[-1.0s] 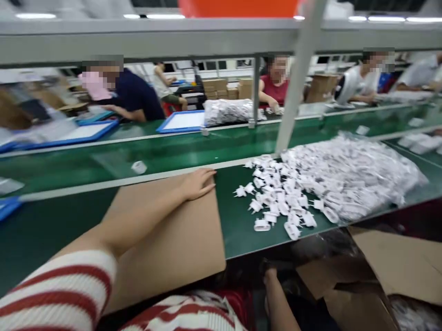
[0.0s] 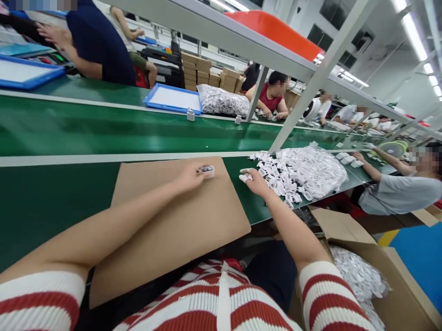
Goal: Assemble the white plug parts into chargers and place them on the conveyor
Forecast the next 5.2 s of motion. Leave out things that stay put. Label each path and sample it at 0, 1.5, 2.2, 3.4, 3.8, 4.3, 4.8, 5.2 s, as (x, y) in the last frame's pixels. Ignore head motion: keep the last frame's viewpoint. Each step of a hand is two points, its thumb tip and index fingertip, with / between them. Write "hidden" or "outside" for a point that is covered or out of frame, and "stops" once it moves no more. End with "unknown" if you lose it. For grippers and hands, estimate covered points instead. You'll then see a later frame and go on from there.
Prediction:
white charger body: (207, 170) (214, 178) (212, 180) hidden hidden (160, 139) stops
white two-pin plug cap: (244, 177) (226, 176) (220, 183) hidden hidden (154, 135) stops
white two-pin plug cap: hidden (232, 187) (246, 179) stops
left hand: (210, 172)/(210, 166) (219, 180)/(218, 177) (218, 180)/(215, 180) unknown
right hand: (239, 177)/(239, 172) (220, 169)/(221, 167) (217, 175)/(212, 175) (210, 177)/(213, 173) (215, 174)/(218, 170) (223, 173)/(226, 175) (223, 173)/(222, 164) (228, 169)/(224, 162)

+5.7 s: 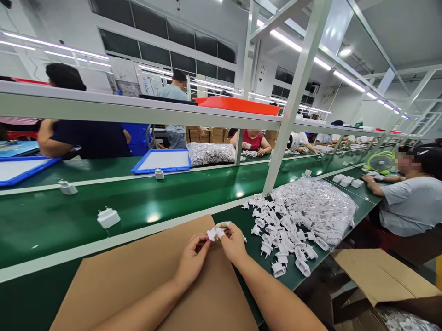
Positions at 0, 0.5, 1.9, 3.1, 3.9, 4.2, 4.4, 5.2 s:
white two-pin plug cap: (212, 234) (214, 236) (215, 239) (214, 239) (214, 240) (229, 229) (222, 233) (229, 220)
white charger body: hidden hidden (232, 194) (232, 194) (232, 194) (232, 194) (232, 194) (211, 194)
left hand: (212, 238)/(212, 239) (211, 237)/(211, 238) (214, 242)/(214, 245) (214, 241)/(212, 242) (214, 242)/(213, 243) (216, 245)/(214, 241) (212, 239)/(209, 248) (218, 195)/(212, 193)
right hand: (217, 230)/(215, 227) (218, 231)/(216, 229) (217, 233)/(214, 230) (212, 240)/(209, 231) (214, 242)/(210, 231) (232, 234)/(228, 224) (227, 235)/(222, 224) (230, 221)/(231, 215)

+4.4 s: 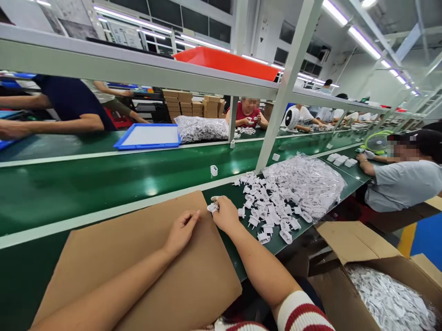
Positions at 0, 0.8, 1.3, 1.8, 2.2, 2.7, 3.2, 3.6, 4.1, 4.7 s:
white two-pin plug cap: (212, 208) (219, 196) (208, 202) (188, 223) (188, 224) (190, 223) (186, 225) (186, 218) (182, 210) (183, 217)
white charger body: (213, 170) (201, 171) (189, 219) (172, 236) (170, 236) (181, 233) (190, 232) (190, 229) (174, 227) (181, 232)
left hand: (200, 213)/(198, 221) (210, 173)/(203, 170) (202, 219)/(203, 205) (194, 231)/(189, 228) (193, 231)/(188, 229) (193, 232)/(190, 230) (187, 237)/(187, 234) (191, 231)/(190, 222) (183, 228)/(180, 211) (184, 228)/(178, 220)
right hand: (217, 209)/(212, 200) (220, 197)/(222, 191) (204, 203)/(204, 197) (196, 223)/(188, 220) (197, 223)/(187, 225) (196, 227)/(186, 224) (192, 230)/(184, 222) (185, 231)/(187, 205) (187, 228)/(184, 209) (187, 237)/(184, 212)

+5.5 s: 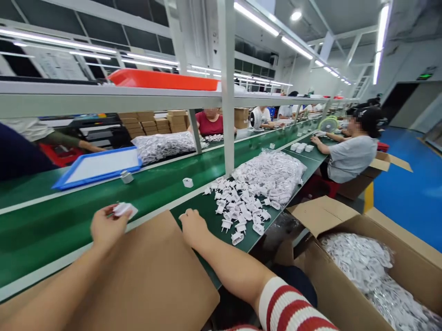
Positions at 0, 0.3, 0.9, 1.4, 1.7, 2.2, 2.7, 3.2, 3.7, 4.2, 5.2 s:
white two-pin plug cap: (119, 208) (114, 206) (80, 217) (80, 217) (80, 217) (80, 217) (80, 217) (80, 217) (80, 217) hidden hidden
white charger body: (126, 211) (121, 209) (83, 223) (83, 223) (83, 223) (83, 223) (83, 223) (83, 223) (83, 223) hidden hidden
white charger body: (188, 182) (188, 182) (163, 186) (127, 249) (104, 268) (79, 283) (72, 286) (69, 285) (75, 283) (140, 254) (111, 230)
white two-pin plug cap: hidden (182, 218) (166, 210) (139, 226) (108, 252) (92, 273) (85, 275) (74, 279) (79, 277) (144, 247) (110, 227)
left hand: (134, 210)/(120, 209) (138, 207)/(116, 198) (181, 190)/(177, 185) (172, 244)/(165, 235) (163, 252)/(161, 243) (161, 250)/(158, 252) (159, 250)/(158, 251) (159, 250)/(157, 251) (159, 251)/(157, 251) (162, 253)/(160, 245) unknown
right hand: (186, 227)/(183, 222) (187, 225)/(184, 219) (180, 209)/(184, 205) (165, 218)/(172, 209) (154, 234)/(158, 225) (163, 245)/(152, 246) (166, 243)/(157, 248) (164, 243)/(152, 248) (167, 241)/(160, 249) (163, 249)/(155, 243) (164, 232)/(176, 225)

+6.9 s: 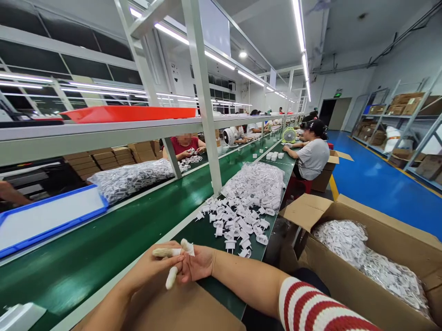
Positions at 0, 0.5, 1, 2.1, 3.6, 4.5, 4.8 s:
left hand: (186, 253)/(181, 262) (187, 254)/(183, 260) (181, 257)/(185, 254) (179, 254)/(185, 251) (181, 262)/(184, 258) (182, 257)/(186, 253) (181, 250)/(184, 247)
right hand: (177, 238)/(160, 270) (180, 235)/(167, 262) (173, 255)/(164, 261) (173, 252)/(170, 255) (172, 265)/(165, 258) (172, 252)/(166, 261) (180, 236)/(171, 253)

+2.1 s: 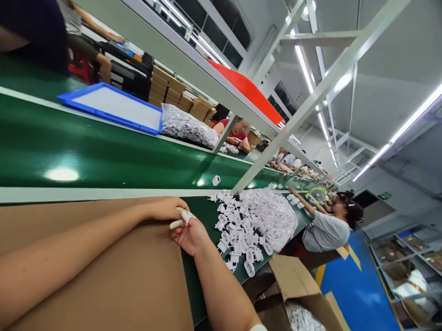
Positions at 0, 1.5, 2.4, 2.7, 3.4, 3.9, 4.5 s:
white charger body: (216, 180) (216, 180) (216, 180) (216, 180) (156, 174) (134, 169) (150, 211)
white two-pin plug cap: hidden hidden hidden hidden hidden (171, 221) (189, 210)
left hand: (185, 218)/(188, 220) (180, 226)/(182, 224) (187, 224)/(187, 222) (190, 217)/(190, 216) (164, 183)/(155, 171) (156, 180)/(145, 174) (163, 227)/(164, 217)
right hand: (181, 213)/(179, 213) (173, 222)/(173, 211) (180, 211)/(175, 216) (196, 205)/(183, 213) (207, 206)/(206, 199) (174, 224)/(178, 217) (187, 213)/(186, 207)

